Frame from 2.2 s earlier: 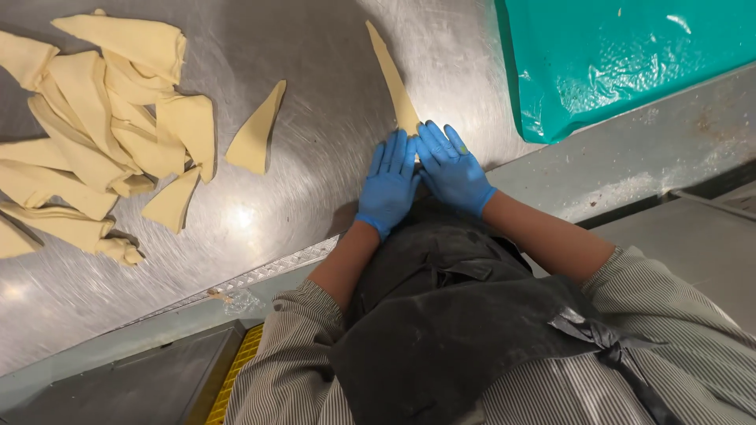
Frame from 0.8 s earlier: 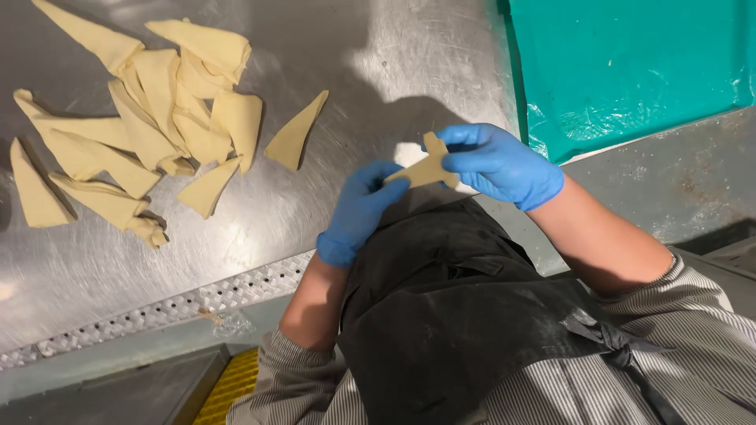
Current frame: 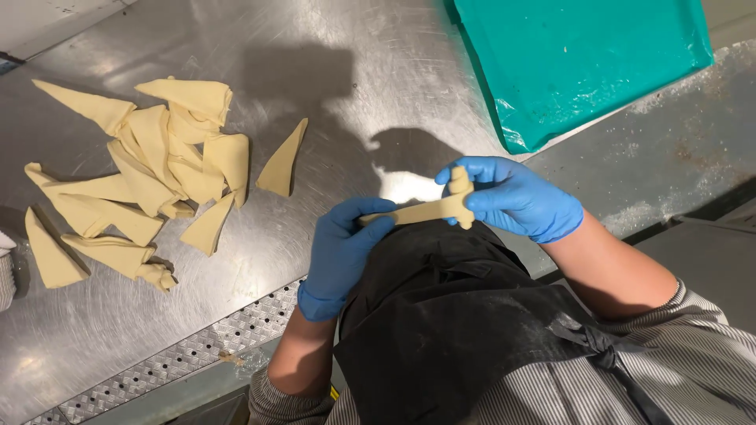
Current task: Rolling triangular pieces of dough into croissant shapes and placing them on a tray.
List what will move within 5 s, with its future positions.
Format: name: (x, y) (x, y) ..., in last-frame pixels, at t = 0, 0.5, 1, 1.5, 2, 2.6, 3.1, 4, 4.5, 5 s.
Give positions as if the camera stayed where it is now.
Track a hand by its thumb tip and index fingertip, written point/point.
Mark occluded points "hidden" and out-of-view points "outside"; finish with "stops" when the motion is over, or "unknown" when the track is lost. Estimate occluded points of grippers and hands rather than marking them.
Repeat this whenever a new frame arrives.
triangular piece of croissant dough: (452, 203) (453, 212) (474, 190) (492, 169) (512, 122) outside outside hidden hidden hidden
triangular piece of croissant dough: (281, 163) (281, 163) (281, 163) (281, 163) (281, 163) (281, 163) (261, 127) (290, 148) (284, 163) (303, 157)
triangular piece of croissant dough: hidden hidden hidden hidden hidden hidden (248, 156) (339, 163) (347, 168) (338, 177)
left hand: (388, 222)/(390, 209) (401, 219)/(404, 204) (422, 207)/(427, 194) (450, 173)/(451, 163) (482, 136)/(490, 123) (407, 148)/(405, 137) (274, 175)/(247, 153) (332, 181)/(322, 158) (334, 197)/(331, 178) (304, 192)/(308, 177)
right hand: (471, 208)/(442, 183) (466, 225)/(438, 198) (485, 201)/(461, 173) (505, 182)/(475, 154) (536, 117)/(502, 97) outside outside (344, 181)/(332, 152) (349, 192)/(337, 173) (362, 153)/(353, 152)

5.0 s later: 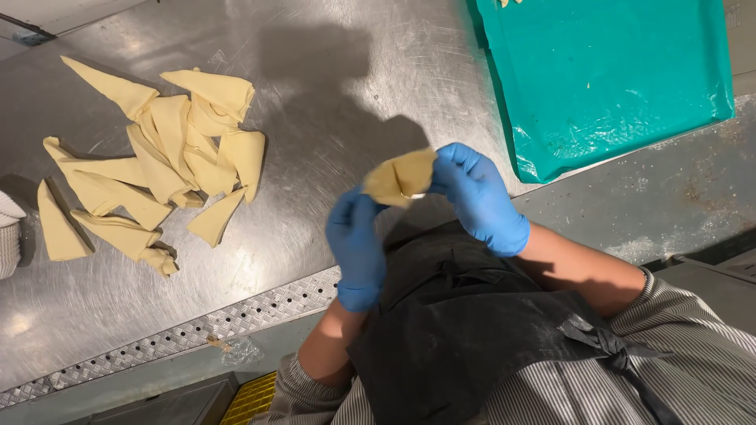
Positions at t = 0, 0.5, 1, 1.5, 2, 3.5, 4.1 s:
triangular piece of croissant dough: (412, 171) (427, 131) (437, 142) (423, 138) (417, 106) (421, 133) (422, 140)
triangular piece of croissant dough: (383, 185) (285, 178) stops
left hand: (367, 198)/(373, 184) (370, 193)/(383, 187) (427, 181)/(434, 181) (454, 210)/(446, 167) (458, 212)/(449, 167) (438, 210)/(433, 180) (403, 200)/(383, 170)
right hand: (433, 169)/(423, 166) (438, 160)/(434, 149) (433, 141)/(422, 143) (416, 143)/(410, 141) (392, 55)/(394, 52) (442, 213)/(436, 183) (430, 214)/(421, 183)

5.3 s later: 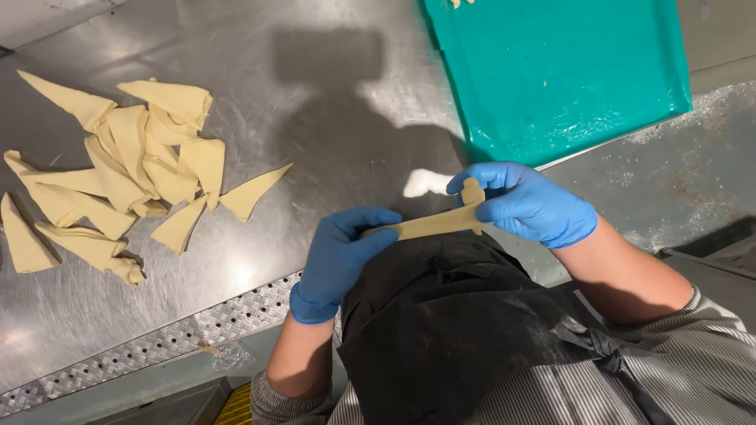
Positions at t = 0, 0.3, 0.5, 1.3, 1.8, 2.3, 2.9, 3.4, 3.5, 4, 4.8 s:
triangular piece of croissant dough: (461, 213) (508, 197) (524, 186) (548, 166) (545, 170) (545, 157) outside outside hidden hidden hidden
triangular piece of croissant dough: (250, 194) (250, 194) (250, 194) (250, 194) (250, 194) (250, 194) (250, 194) (250, 194) (250, 194) (274, 193) (408, 183)
left hand: (393, 235)/(396, 221) (432, 221)/(434, 205) (465, 205)/(470, 187) (483, 193)/(483, 173) (496, 186)/(497, 172) (507, 171)/(509, 158) (445, 162)/(441, 147) (400, 168)/(396, 160) (343, 177)/(331, 173) (265, 211)/(250, 191) (399, 216)/(386, 195)
right hand: (479, 218)/(450, 191) (526, 208)/(490, 172) (545, 194)/(511, 169) (566, 172)/(523, 148) (565, 175)/(525, 155) (567, 158)/(533, 136) outside outside outside (523, 124)/(528, 99) (409, 174)/(403, 168)

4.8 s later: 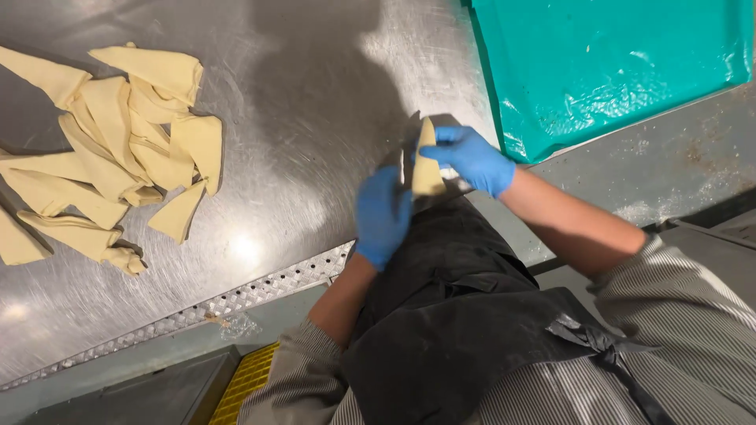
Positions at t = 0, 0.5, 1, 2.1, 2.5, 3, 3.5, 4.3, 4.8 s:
triangular piece of croissant dough: (426, 163) (416, 108) (415, 113) (415, 111) (418, 114) (424, 124) (413, 146) (464, 238) (491, 238)
left hand: (411, 195)/(397, 171) (452, 212)/(444, 166) (451, 209)/(450, 173) (422, 184)/(421, 151) (419, 176)/(408, 144) (382, 209)/(355, 181) (393, 180)/(372, 154) (408, 260)/(406, 241) (430, 248)/(432, 230)
right hand: (423, 148)/(416, 142) (398, 68)/(398, 66) (404, 13)/(419, 17) (434, 181)/(431, 151) (426, 177)/(426, 145) (430, 200)/(423, 164) (418, 150)/(405, 138) (481, 226)/(458, 197) (502, 238)/(474, 210)

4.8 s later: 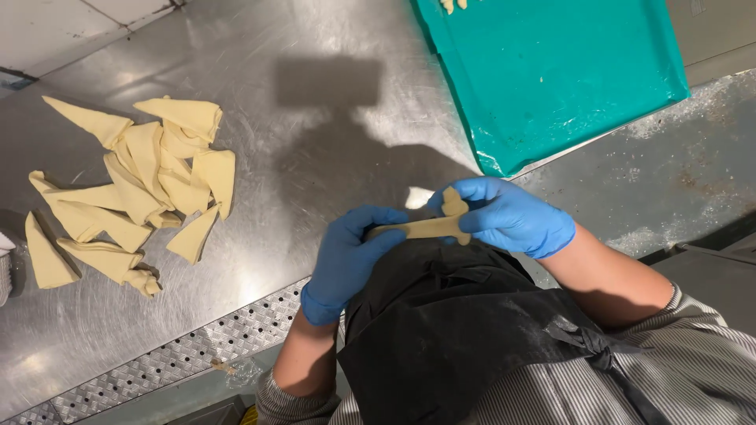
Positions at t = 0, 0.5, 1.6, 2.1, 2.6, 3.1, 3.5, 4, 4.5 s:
triangular piece of croissant dough: (448, 221) (520, 197) (556, 162) (562, 158) (537, 165) (541, 141) outside outside outside
left hand: (397, 234)/(400, 220) (445, 217)/(448, 203) (479, 194)/(480, 180) (487, 192)/(487, 177) (488, 185)/(490, 173) (486, 175)/(487, 152) (460, 167)/(441, 139) (399, 185)/(382, 167) (229, 208)/(206, 212)
right hand: (464, 226)/(438, 204) (520, 204)/(491, 175) (546, 178)/(509, 161) (556, 168)/(516, 145) (530, 167)/(497, 159) (522, 167)/(502, 144) outside outside (542, 86)/(551, 70)

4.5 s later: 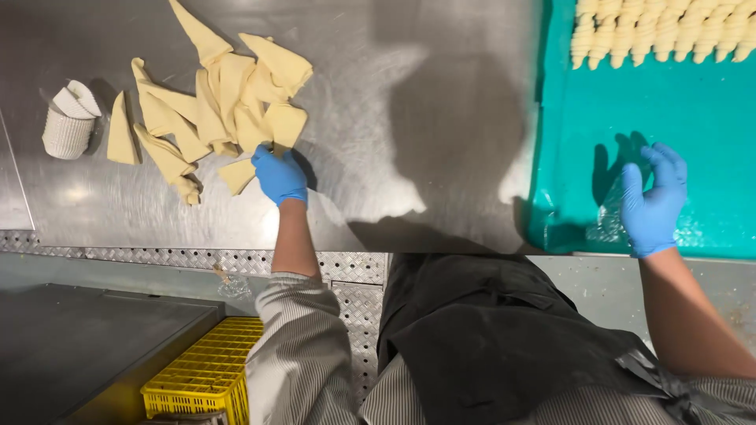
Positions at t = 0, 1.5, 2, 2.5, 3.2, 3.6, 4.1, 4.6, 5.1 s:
triangular piece of croissant dough: (285, 126) (419, 198) (441, 180) (432, 182) (456, 185) (452, 172) (446, 147) (449, 165) (450, 165)
triangular piece of croissant dough: (283, 130) (418, 203) (386, 181) (302, 140) stops
left hand: (288, 151)/(267, 146) (424, 220)/(417, 192) (363, 176)/(378, 177) (412, 187)/(444, 196) (435, 216)/(428, 193) (462, 246)/(468, 204) (469, 244)/(469, 197) (472, 242)/(471, 199) (459, 220)/(453, 192)
right hand: (628, 169)/(645, 157) (433, 213)/(422, 209) (465, 186)/(459, 187) (446, 215)/(442, 200) (455, 183)/(451, 179) (448, 179)/(445, 171) (440, 95)/(444, 96) (456, 77)/(457, 81) (449, 127)/(451, 114)

